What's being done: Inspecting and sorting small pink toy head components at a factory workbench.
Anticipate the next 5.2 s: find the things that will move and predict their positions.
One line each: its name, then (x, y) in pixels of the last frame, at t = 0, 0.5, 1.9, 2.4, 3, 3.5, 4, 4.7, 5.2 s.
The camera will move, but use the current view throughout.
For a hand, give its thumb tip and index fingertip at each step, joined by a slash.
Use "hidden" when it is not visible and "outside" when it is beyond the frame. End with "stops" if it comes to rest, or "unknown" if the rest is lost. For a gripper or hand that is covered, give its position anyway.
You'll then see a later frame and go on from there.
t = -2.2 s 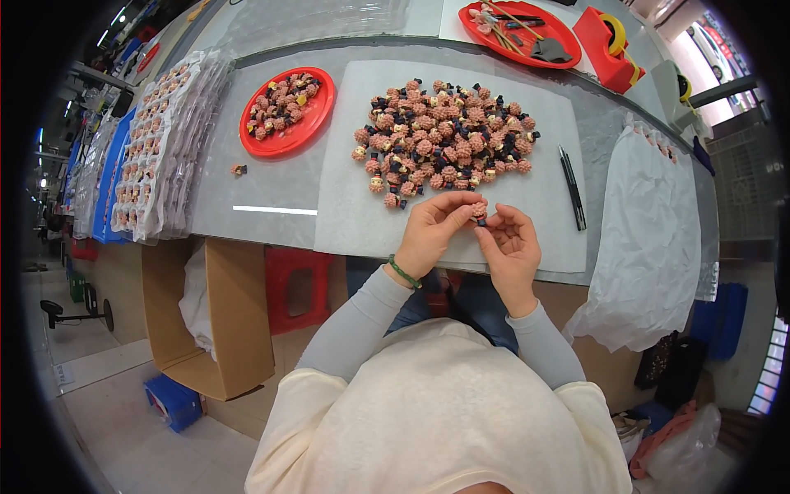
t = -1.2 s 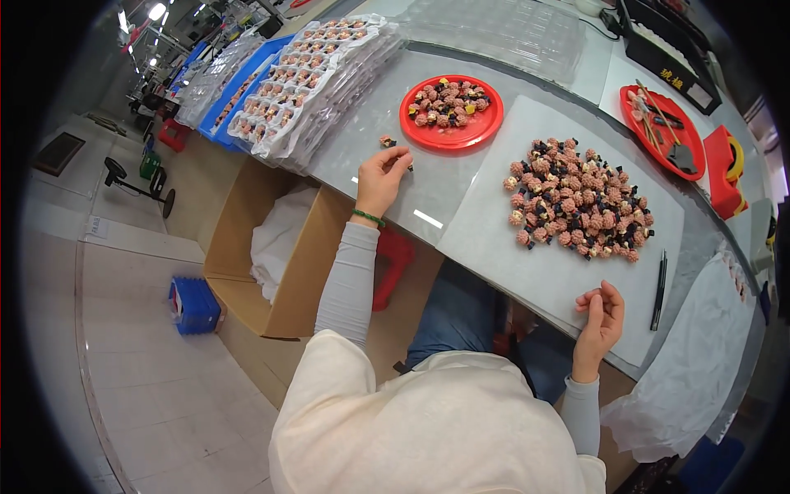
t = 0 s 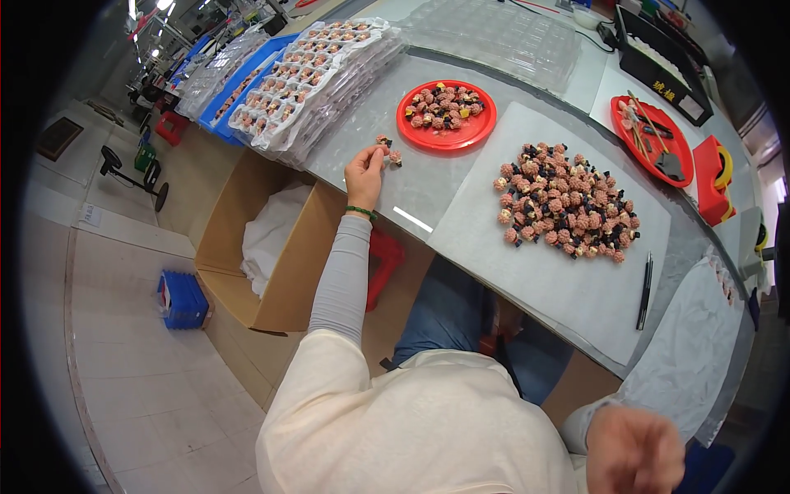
pink-haired toy figurine: (395, 158) (395, 158) (276, 100) hidden hidden hidden hidden hidden hidden
pink-haired toy figurine: hidden hidden hidden hidden (581, 252) (556, 277) (553, 279) (562, 279) (554, 271)

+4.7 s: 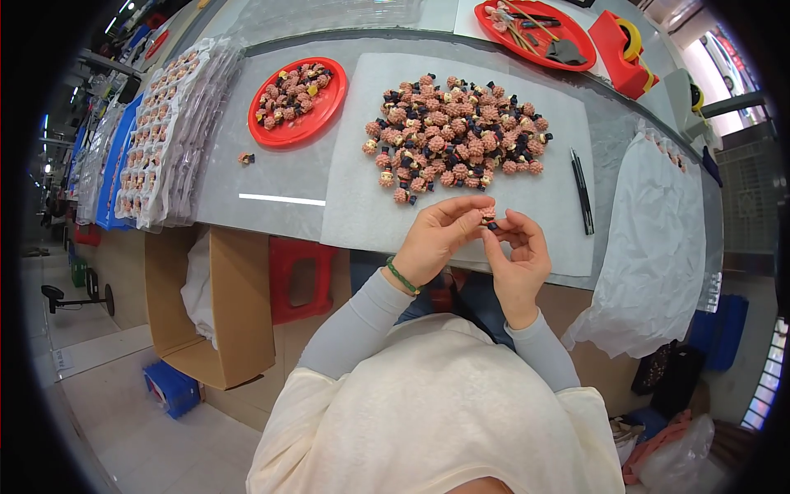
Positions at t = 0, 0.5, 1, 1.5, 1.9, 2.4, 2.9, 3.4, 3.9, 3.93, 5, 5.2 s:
pink-haired toy figurine: (488, 216) (476, 211) (471, 231) (456, 208) (455, 207) (454, 207) (458, 211) (474, 215) hidden hidden hidden hidden
pink-haired toy figurine: (535, 167) (535, 167) (513, 200) (484, 209) (480, 210) (485, 211) (484, 213) (483, 231) hidden hidden (689, 171) (687, 175)
left hand: (474, 213)/(487, 199) (463, 204)/(477, 193) (479, 203)/(499, 214) (474, 200)/(486, 196) (474, 198)/(484, 193) (472, 204)/(481, 196) (472, 209)/(480, 198) (476, 218)/(486, 194) (473, 227)/(476, 191) (473, 228)/(476, 192) (451, 223)/(455, 203) unknown
right hand: (486, 236)/(507, 212) (535, 174)/(545, 160) (512, 212)/(525, 179) (498, 221)/(499, 197) (500, 220)/(499, 197) (487, 226)/(504, 197) (489, 229)/(502, 202) (489, 222)/(488, 210) (472, 239)/(474, 213) (474, 239)/(478, 216) (684, 178)/(690, 165) (690, 180)/(693, 166)

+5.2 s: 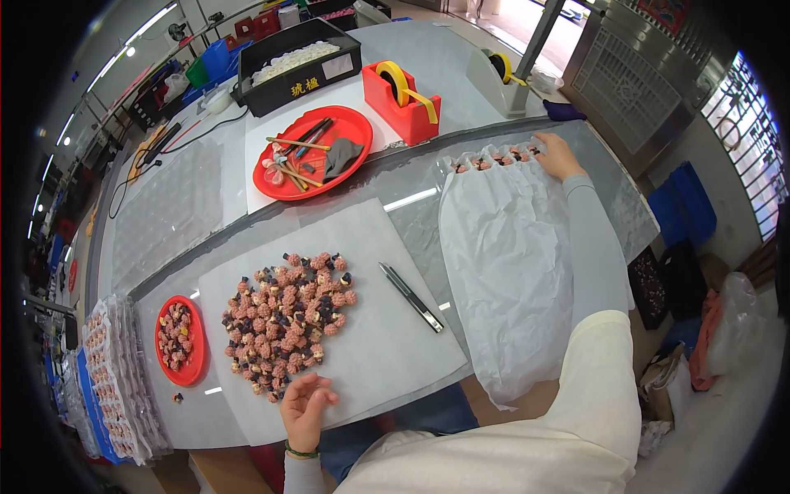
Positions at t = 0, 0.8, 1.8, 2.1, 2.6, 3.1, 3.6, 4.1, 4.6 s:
pink-haired toy figurine: hidden hidden hidden hidden (372, 334) (378, 349) (339, 384) (327, 378) (333, 378)
right hand: (540, 152)/(534, 136) (383, 225)/(370, 208) (340, 340)/(331, 309) (356, 356)/(339, 327) (376, 346)/(371, 312) (380, 354)/(370, 336) (349, 389)/(348, 377) (341, 387)/(335, 375) (348, 385)/(336, 371)

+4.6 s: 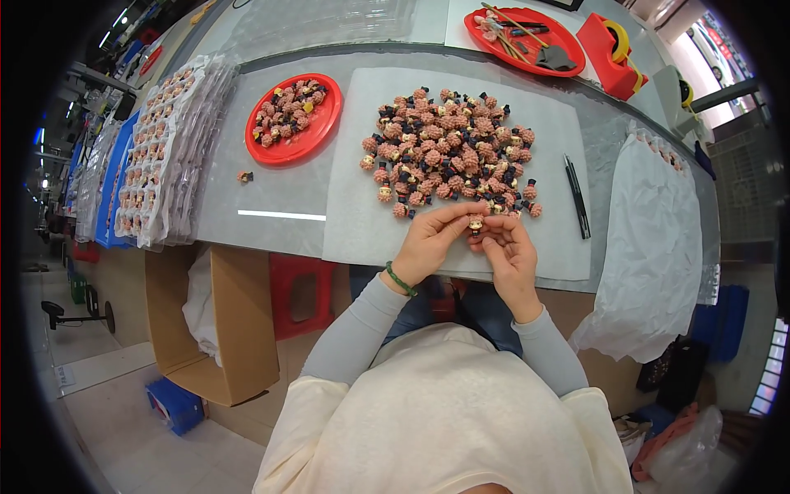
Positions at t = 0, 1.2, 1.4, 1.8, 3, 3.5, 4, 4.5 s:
pink-haired toy figurine: (475, 226) (473, 219) (464, 220) (453, 220) hidden hidden (451, 217) (461, 221)
pink-haired toy figurine: hidden hidden hidden (513, 219) (472, 222) (475, 219) (473, 219) (487, 230)
right hand: (486, 240)/(485, 220) (492, 230)/(506, 208) (521, 201)/(528, 181) (513, 223)/(519, 202) (473, 242)/(484, 214) (475, 239)/(488, 212) (480, 237)/(497, 206) (494, 230)/(495, 216)

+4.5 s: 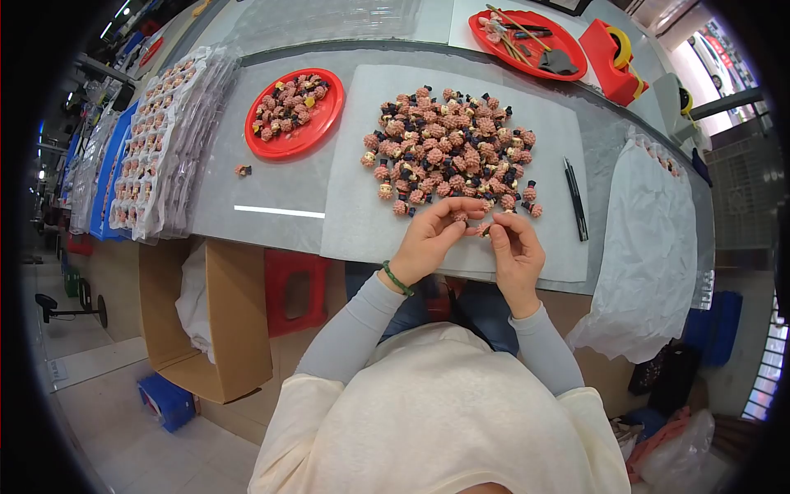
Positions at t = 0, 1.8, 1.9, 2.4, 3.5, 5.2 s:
pink-haired toy figurine: (460, 220) (637, 160) (636, 158) hidden hidden hidden
pink-haired toy figurine: (486, 230) hidden hidden (640, 145) hidden hidden
pink-haired toy figurine: (535, 210) (535, 210) (535, 210) (535, 210) (536, 214) (472, 229)
left hand: (470, 225)/(479, 201) (467, 243)/(475, 229) (466, 242)/(474, 230) (466, 241)/(475, 228) (471, 242)/(480, 231) (466, 218)/(478, 211)
right hand: (493, 230)/(495, 215) (636, 167)/(635, 153) (635, 165)/(633, 152) (634, 158)/(635, 156) (531, 225)/(536, 193) (473, 245)/(489, 217)

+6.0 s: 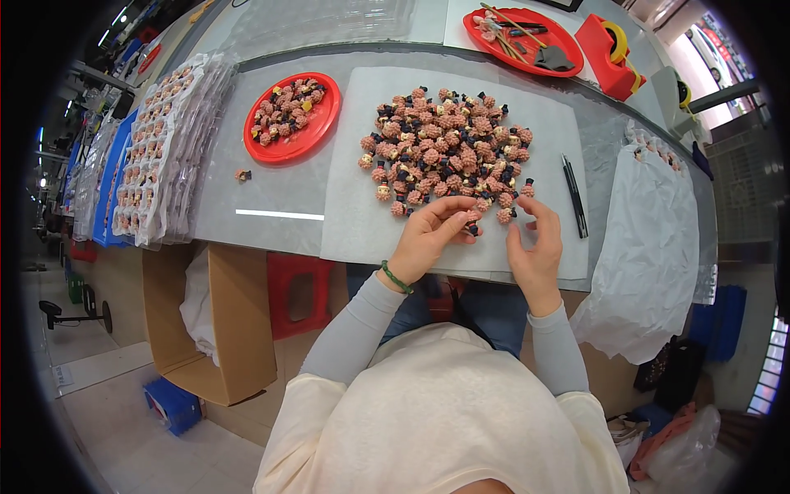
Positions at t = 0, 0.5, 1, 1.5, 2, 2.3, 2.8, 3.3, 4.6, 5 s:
pink-haired toy figurine: (473, 221) (453, 224) (445, 220) (447, 222) hidden hidden hidden hidden (448, 223) (443, 221)
pink-haired toy figurine: (505, 215) (490, 216) (478, 217) (478, 221) (468, 217) (416, 213) (117, 170) hidden hidden hidden
pink-haired toy figurine: (527, 189) (527, 189) (527, 189) (527, 189) (527, 189) (527, 189) (527, 189) (527, 189) (480, 220) (474, 221)
left hand: (463, 214)/(474, 201) (474, 220)/(482, 210) (467, 213)/(475, 208) (468, 214)/(479, 207) (466, 213)/(474, 202) (410, 205)/(418, 205) (115, 164)/(124, 157) (436, 199)/(450, 218) (469, 216)/(477, 211) (463, 214)/(471, 207)
right hand: (519, 225)/(524, 201) (496, 230)/(502, 208) (478, 240)/(489, 206) (478, 240)/(488, 207) (472, 236)/(483, 202) (494, 235)/(497, 207) (492, 234)/(492, 210) (474, 237)/(475, 218) (495, 219)/(483, 200) (481, 232)/(479, 205)

